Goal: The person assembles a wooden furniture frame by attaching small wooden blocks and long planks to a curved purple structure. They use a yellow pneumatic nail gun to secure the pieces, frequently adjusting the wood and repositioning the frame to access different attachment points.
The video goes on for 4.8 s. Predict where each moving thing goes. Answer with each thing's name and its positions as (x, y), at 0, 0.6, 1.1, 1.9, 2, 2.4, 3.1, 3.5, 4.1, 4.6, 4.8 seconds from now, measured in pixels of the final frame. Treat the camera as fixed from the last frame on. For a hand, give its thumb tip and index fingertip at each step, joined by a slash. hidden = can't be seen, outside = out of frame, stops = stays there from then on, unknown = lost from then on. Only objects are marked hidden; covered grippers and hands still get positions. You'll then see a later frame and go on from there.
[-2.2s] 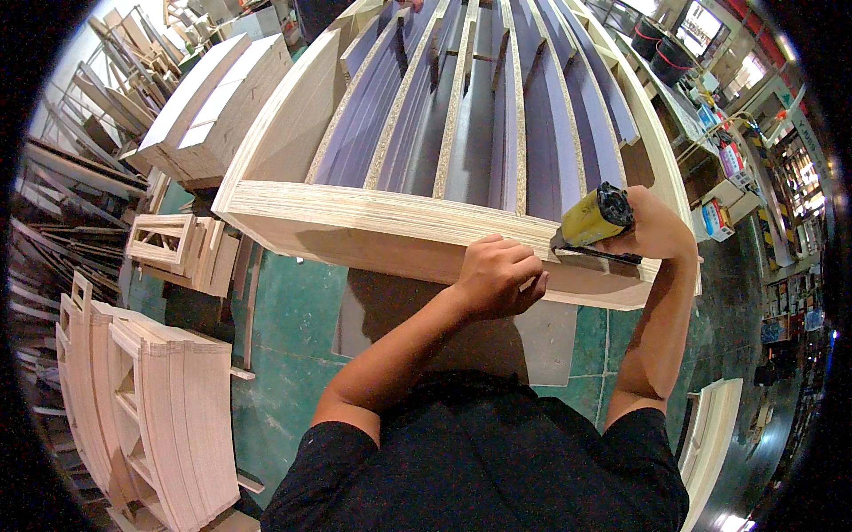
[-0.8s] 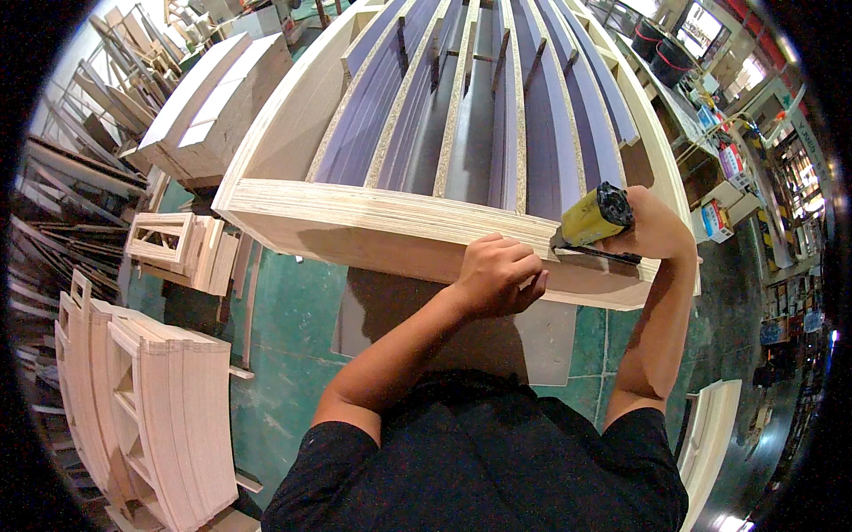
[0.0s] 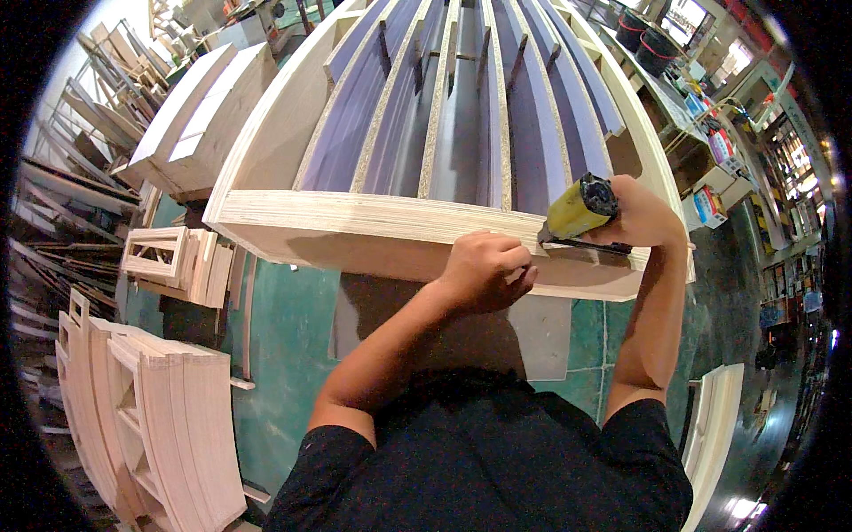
yellow pneumatic nail gun: (579, 213) (578, 211) (580, 211) (555, 181) (554, 179) (553, 178) (560, 208) (547, 209) (566, 200) (552, 197) (557, 202)
left hand: (526, 266)/(514, 267) (511, 229)/(497, 217) (505, 259)/(502, 191) (498, 256)/(509, 193) (499, 254)/(509, 193) (500, 256)/(510, 192) (496, 256)/(498, 209) (489, 258)/(491, 215) (371, 258)/(377, 216) (365, 270)/(377, 219) (364, 272)/(378, 219)
right hand: (590, 245)/(580, 213) (588, 244)/(573, 215) (595, 245)/(579, 213) (562, 215)/(560, 188) (561, 214)/(559, 189) (562, 216)/(558, 182) (576, 248)/(559, 213) (569, 237)/(555, 216) (550, 232)/(557, 214) (526, 222)/(544, 212) (531, 225)/(549, 215)

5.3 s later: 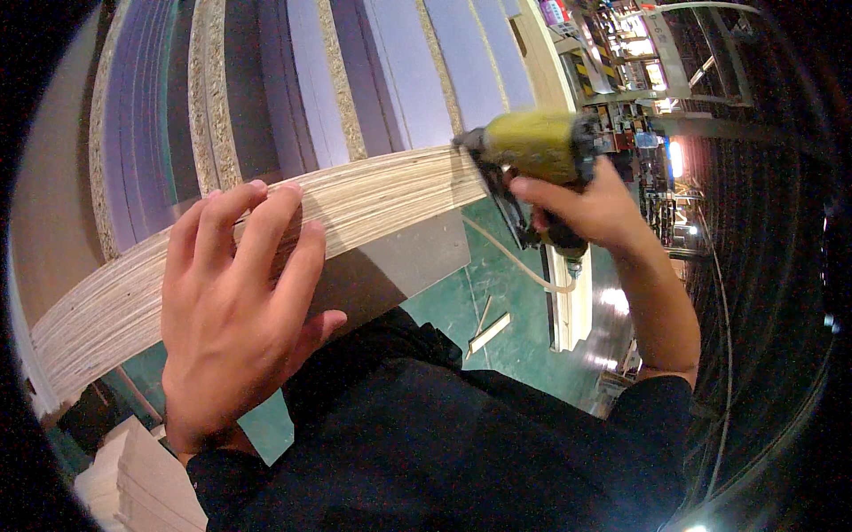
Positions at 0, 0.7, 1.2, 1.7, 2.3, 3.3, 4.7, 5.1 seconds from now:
yellow pneumatic nail gun: (532, 150) (555, 138) (536, 160) (537, 161) (478, 117) (429, 105) (458, 85) (456, 88)
left hand: (311, 317)/(305, 235) (309, 319)/(302, 237) (311, 316)/(305, 237) (316, 312)/(310, 238) (341, 235)/(361, 101) (341, 235)/(343, 114) (250, 134)/(229, 108) (237, 111)/(233, 92)
right hand: (516, 187)/(514, 157) (521, 179)/(520, 144) (515, 193)/(513, 157) (514, 200)/(510, 164) (501, 188)/(470, 133) (448, 168)/(408, 118) (480, 153)/(440, 99) (476, 155)/(437, 99)

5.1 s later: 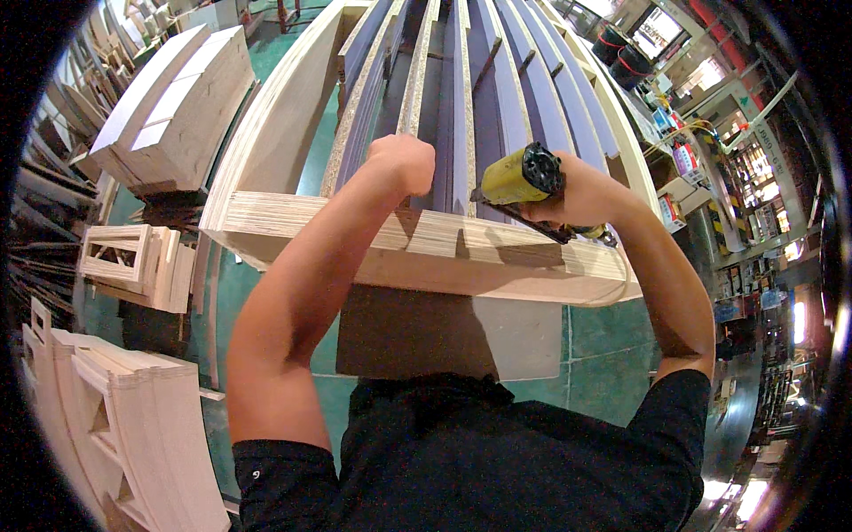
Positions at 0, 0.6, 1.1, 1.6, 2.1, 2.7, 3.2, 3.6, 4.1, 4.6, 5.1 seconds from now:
yellow pneumatic nail gun: (519, 180) (524, 185) (518, 182) (494, 176) (447, 168) (443, 168) (450, 171) (486, 197) (388, 146) stops
left hand: (414, 178)/(414, 169) (402, 177)/(402, 169) (416, 188)/(407, 151) (396, 259)/(416, 157) (404, 255)/(429, 172) (405, 252)/(432, 172) (404, 256)/(428, 161) (377, 256)/(399, 154) (337, 247)/(351, 179) stops
right hand: (529, 219)/(511, 187) (533, 228)/(514, 196) (528, 226)/(510, 195) (502, 215)/(483, 185) (463, 207)/(440, 183) (461, 206)/(438, 183) (467, 208)/(448, 185) (504, 239)/(483, 211) (409, 192)/(398, 171) (400, 185)/(388, 166) (402, 184)/(389, 163)

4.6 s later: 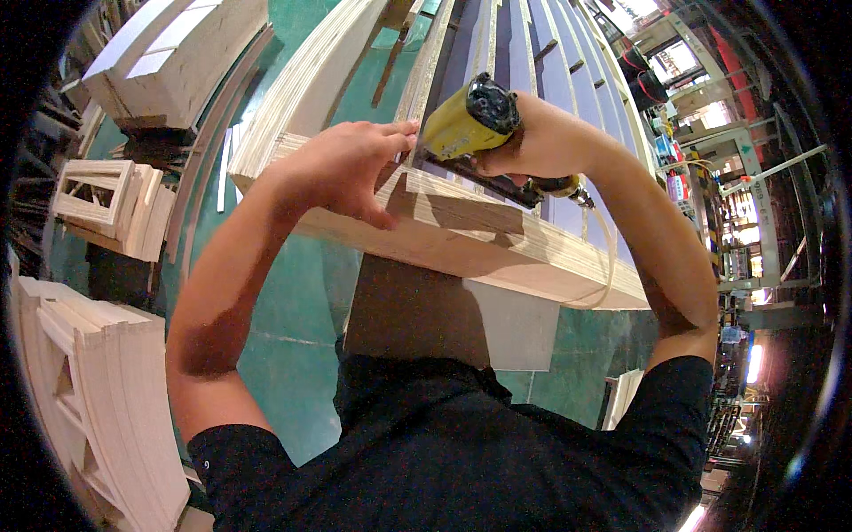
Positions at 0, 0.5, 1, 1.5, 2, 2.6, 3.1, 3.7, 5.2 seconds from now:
yellow pneumatic nail gun: (470, 122) (470, 123) (458, 126) (455, 125) (502, 140) (482, 132) (476, 128) (473, 132) (529, 176)
left hand: (385, 218)/(411, 145) (383, 218)/(413, 145) (390, 220)/(410, 151) (392, 223)/(419, 143) (381, 150)/(422, 149) (400, 152)/(424, 157) (405, 159)/(426, 158) (404, 168)/(436, 159) (408, 139)/(417, 139)
right hand: (481, 170)/(466, 147) (483, 170)/(467, 143) (475, 176)/(453, 148) (473, 173)/(449, 146) (516, 189)/(489, 154) (497, 173)/(475, 143) (486, 175)/(460, 142) (485, 180)/(465, 152) (540, 230)/(526, 185)

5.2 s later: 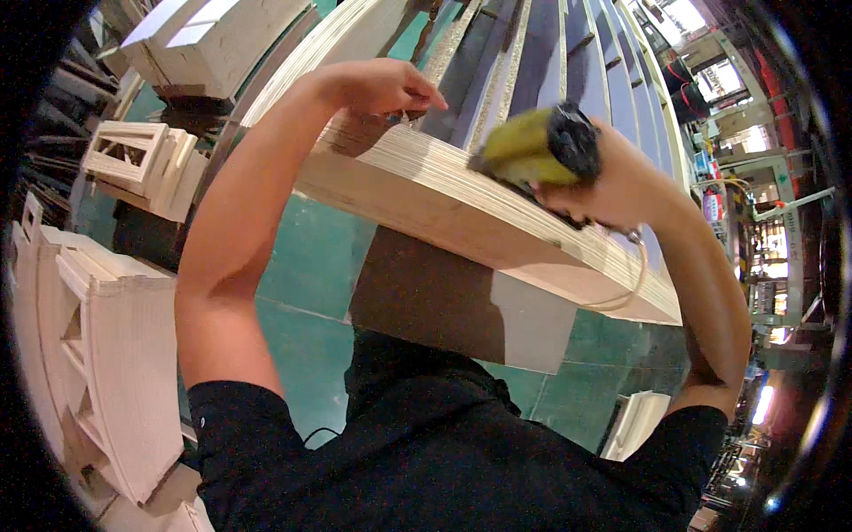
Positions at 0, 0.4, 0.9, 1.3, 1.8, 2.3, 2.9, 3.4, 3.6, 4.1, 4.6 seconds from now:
yellow pneumatic nail gun: (535, 149) (475, 97) (479, 97) (498, 133) (545, 410) (597, 402) (626, 395) (677, 197) (705, 120) (669, 32) (628, 50)
left hand: (421, 111)/(432, 112) (434, 115)/(440, 117) (419, 117)/(447, 115) (413, 110)/(441, 111) (544, 365)/(555, 357) (572, 419)/(573, 417) (642, 334)/(641, 331) (672, 239)/(669, 231) (686, 195)/(683, 186) (657, 110)/(649, 94) (616, 86)/(607, 81)
right hand: (544, 207)/(533, 159) (485, 145)/(464, 106) (491, 147)/(469, 111) (523, 175)/(503, 133) (534, 427)/(538, 416) (535, 446)/(532, 447) (620, 393)/(621, 394) (676, 204)/(677, 199) (704, 125)/(706, 117) (672, 41)/(660, 21) (639, 58)/(623, 49)

